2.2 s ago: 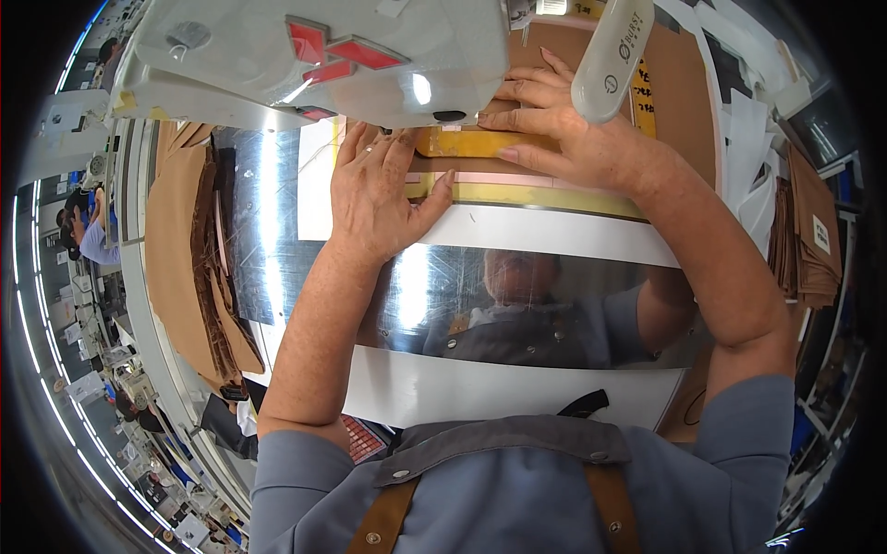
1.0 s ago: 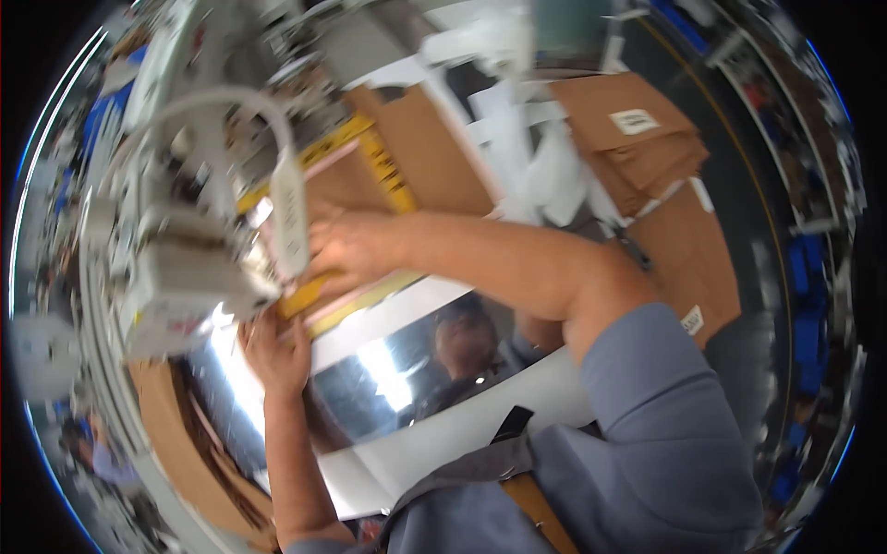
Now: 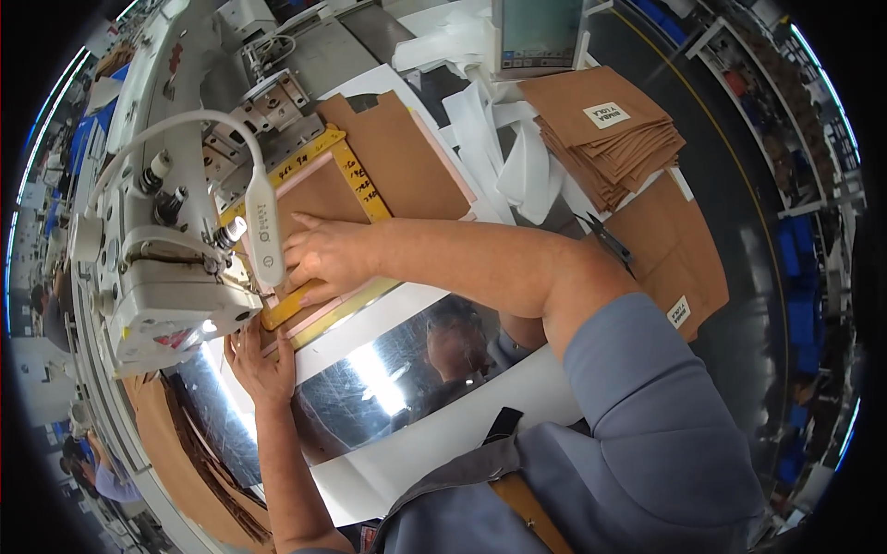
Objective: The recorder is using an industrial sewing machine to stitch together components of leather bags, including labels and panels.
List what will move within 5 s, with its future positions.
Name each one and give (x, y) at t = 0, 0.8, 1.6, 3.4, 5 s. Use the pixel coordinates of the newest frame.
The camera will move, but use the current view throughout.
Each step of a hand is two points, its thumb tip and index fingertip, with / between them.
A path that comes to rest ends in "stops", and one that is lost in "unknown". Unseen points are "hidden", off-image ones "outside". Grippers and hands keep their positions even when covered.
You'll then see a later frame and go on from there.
brown fabric panel with pocket and label: (333, 222) (323, 237) (321, 237) (309, 280) (319, 256)
left hand: (280, 332)/(256, 311) (282, 332)/(260, 315) (283, 331)/(259, 309) (235, 334)/(192, 325) (306, 385)/(284, 362)
right hand: (307, 305)/(290, 295) (313, 295)/(295, 284) (314, 294)/(295, 283) (337, 319)/(312, 308) (427, 252)/(416, 230)

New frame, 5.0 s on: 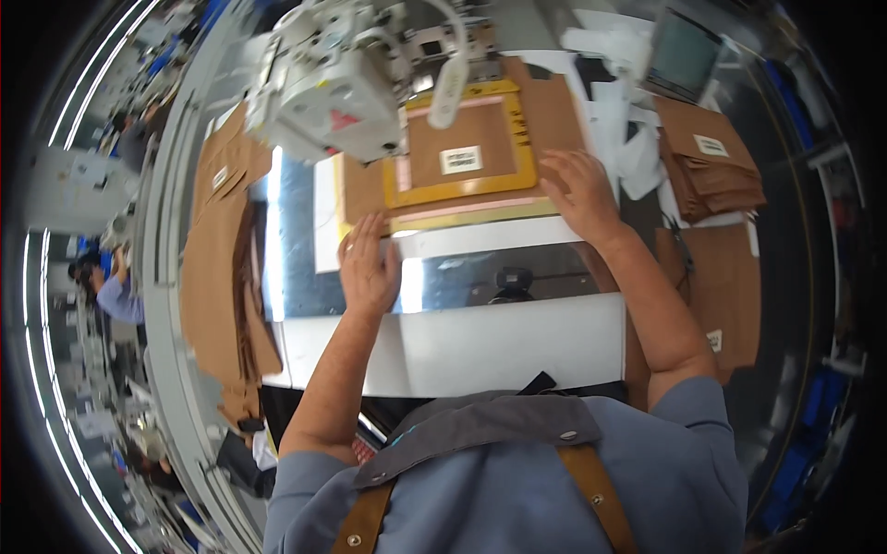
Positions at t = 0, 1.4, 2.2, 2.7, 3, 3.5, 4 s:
left hand: (389, 246)/(380, 219) (400, 249)/(385, 219) (403, 246)/(390, 216) (406, 240)/(392, 210) (392, 217)/(382, 192) (390, 210)/(389, 196) (392, 213)/(388, 202)
right hand: (543, 181)/(543, 161) (403, 107)/(412, 85) (350, 58)/(335, 44) (603, 243)/(607, 232) (588, 217)/(593, 204) (581, 178)/(592, 169) (585, 179)/(591, 171)

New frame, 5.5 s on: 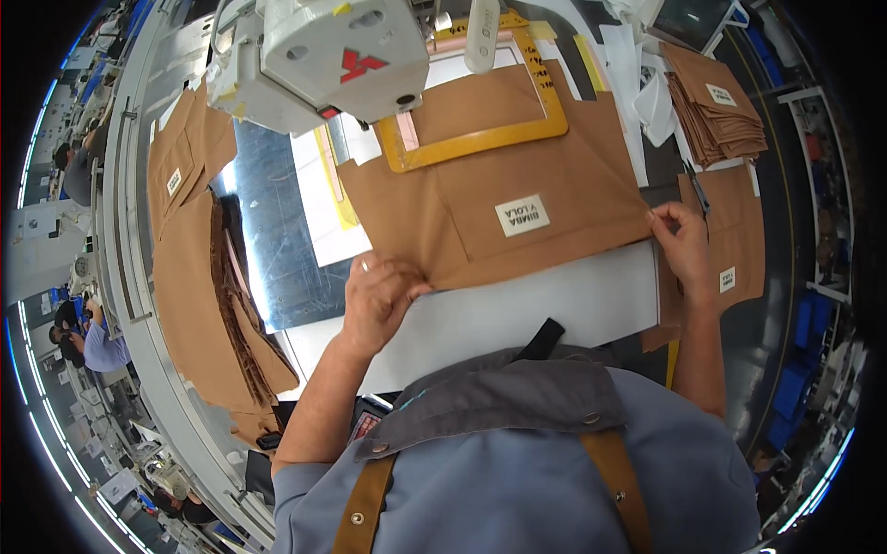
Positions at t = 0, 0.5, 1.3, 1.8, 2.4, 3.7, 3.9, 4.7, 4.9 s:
brown fabric panel with pocket and label: (502, 180) (481, 224) (487, 218) (485, 221) (473, 228) stops
thread snips on a black cord: (699, 193) (699, 193) (690, 183) (695, 181) (489, 291) (463, 262) (461, 262) (457, 269) (462, 274)
left hand: (426, 282)/(415, 280) (437, 270)/(442, 251) (415, 288)/(425, 281) (412, 282)/(420, 278) (417, 279)/(428, 272) (410, 261)/(418, 250) (412, 262)/(425, 249) (409, 252)/(415, 247) (367, 228)/(370, 218)
right hand: (651, 213)/(653, 216) (677, 219)/(687, 199) (683, 187)/(690, 172) (698, 195)/(702, 182) (521, 274)/(504, 264) (462, 265)/(481, 248) (460, 268)/(478, 249) (455, 273)/(474, 257) (462, 279)/(481, 262)

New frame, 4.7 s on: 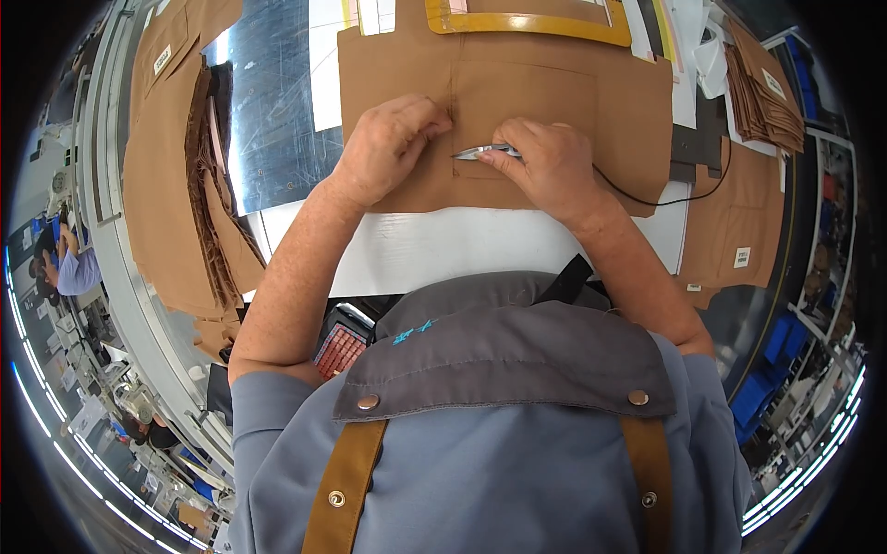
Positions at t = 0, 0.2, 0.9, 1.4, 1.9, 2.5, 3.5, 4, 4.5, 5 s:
brown fabric panel with pocket and label: (509, 120) (511, 121) (544, 129) (543, 128) (546, 128) (546, 127) (585, 170) (593, 177) (592, 182) (540, 181)
thread snips on a black cord: (488, 152) (493, 159) (531, 141) (524, 133) (525, 129) (525, 134) (621, 106) (558, 115) (572, 103) (726, 135)
left hand: (431, 128)/(440, 122) (386, 93)/(392, 82) (466, 113)/(485, 101) (458, 117)/(468, 110) (464, 113)/(486, 100) (469, 111)/(489, 98) (535, 211)/(550, 196) (548, 237)/(556, 219) (545, 238)/(557, 231) (372, 174)/(337, 147)
right hand: (482, 159)/(506, 147) (489, 168)/(513, 154) (522, 154)/(547, 145) (517, 144)/(544, 132) (517, 140)/(543, 129) (511, 138)/(538, 131) (619, 116)/(631, 98) (567, 126)/(566, 106) (576, 114)/(581, 95) (716, 138)/(734, 119)

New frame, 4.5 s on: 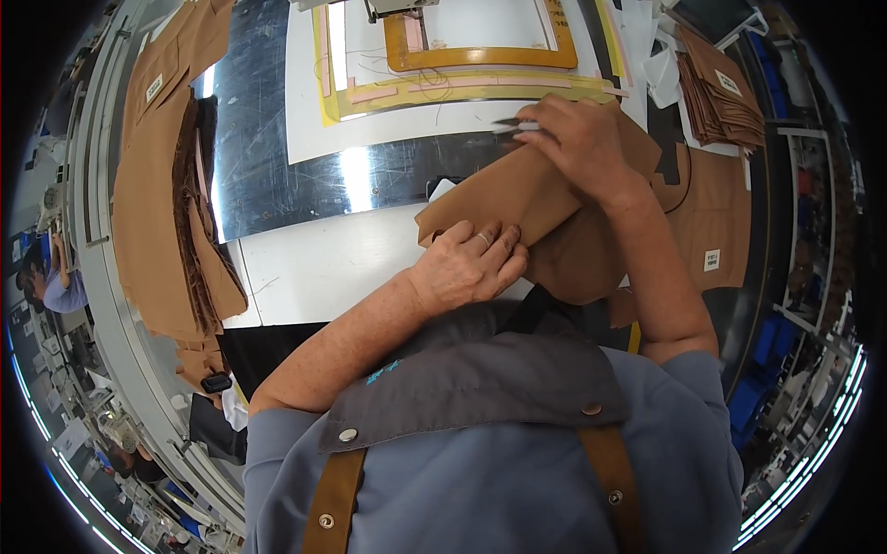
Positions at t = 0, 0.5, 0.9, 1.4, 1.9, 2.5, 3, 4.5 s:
brown fabric panel with pocket and label: (547, 201) (497, 205) (499, 206) (505, 213) (715, 245) (697, 221) (706, 237) (711, 223)
thread snips on a black cord: (518, 126) (684, 144) (641, 145) stops
left hand: (502, 257)/(513, 250) (340, 205)/(309, 180) (380, 244)/(352, 228) (362, 282)/(353, 288) (630, 295)/(646, 263) (634, 246)/(636, 236) (734, 174)/(706, 166) (386, 102)/(380, 103)
right hand: (524, 137)/(528, 119) (672, 146)/(689, 124) (623, 248)/(647, 235) (616, 217)/(619, 205) (765, 243)/(771, 229) (686, 227)/(701, 205) (703, 221)/(712, 201) (593, 169)/(598, 136)

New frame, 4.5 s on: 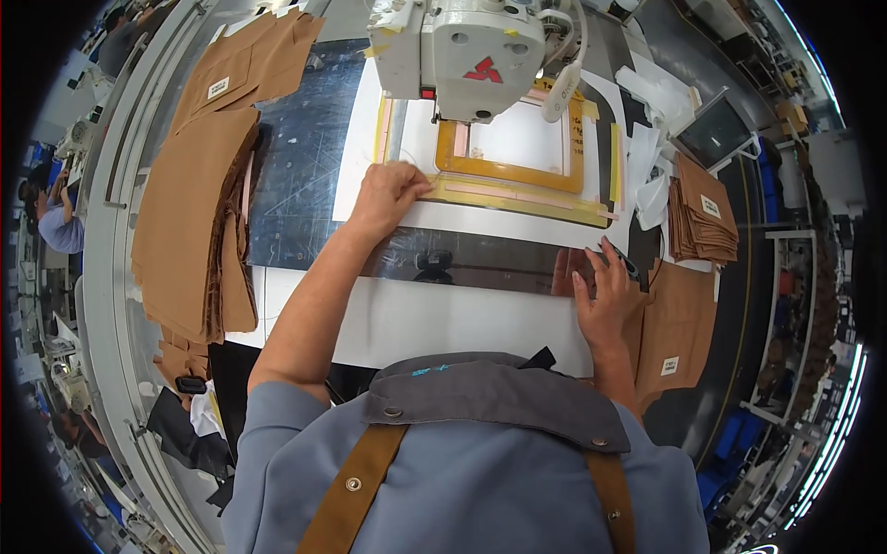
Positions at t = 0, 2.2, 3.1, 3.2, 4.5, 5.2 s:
left hand: (427, 187)/(421, 187) (216, 341)/(211, 341) (340, 180)/(315, 148) (354, 181)/(330, 146) (300, 173)/(277, 159) (300, 174)/(277, 159)
right hand: (578, 277)/(588, 252) (439, 310)/(437, 302) (557, 284)/(561, 271) (562, 281)/(566, 268) (688, 150)/(707, 151) (688, 149)/(706, 152)

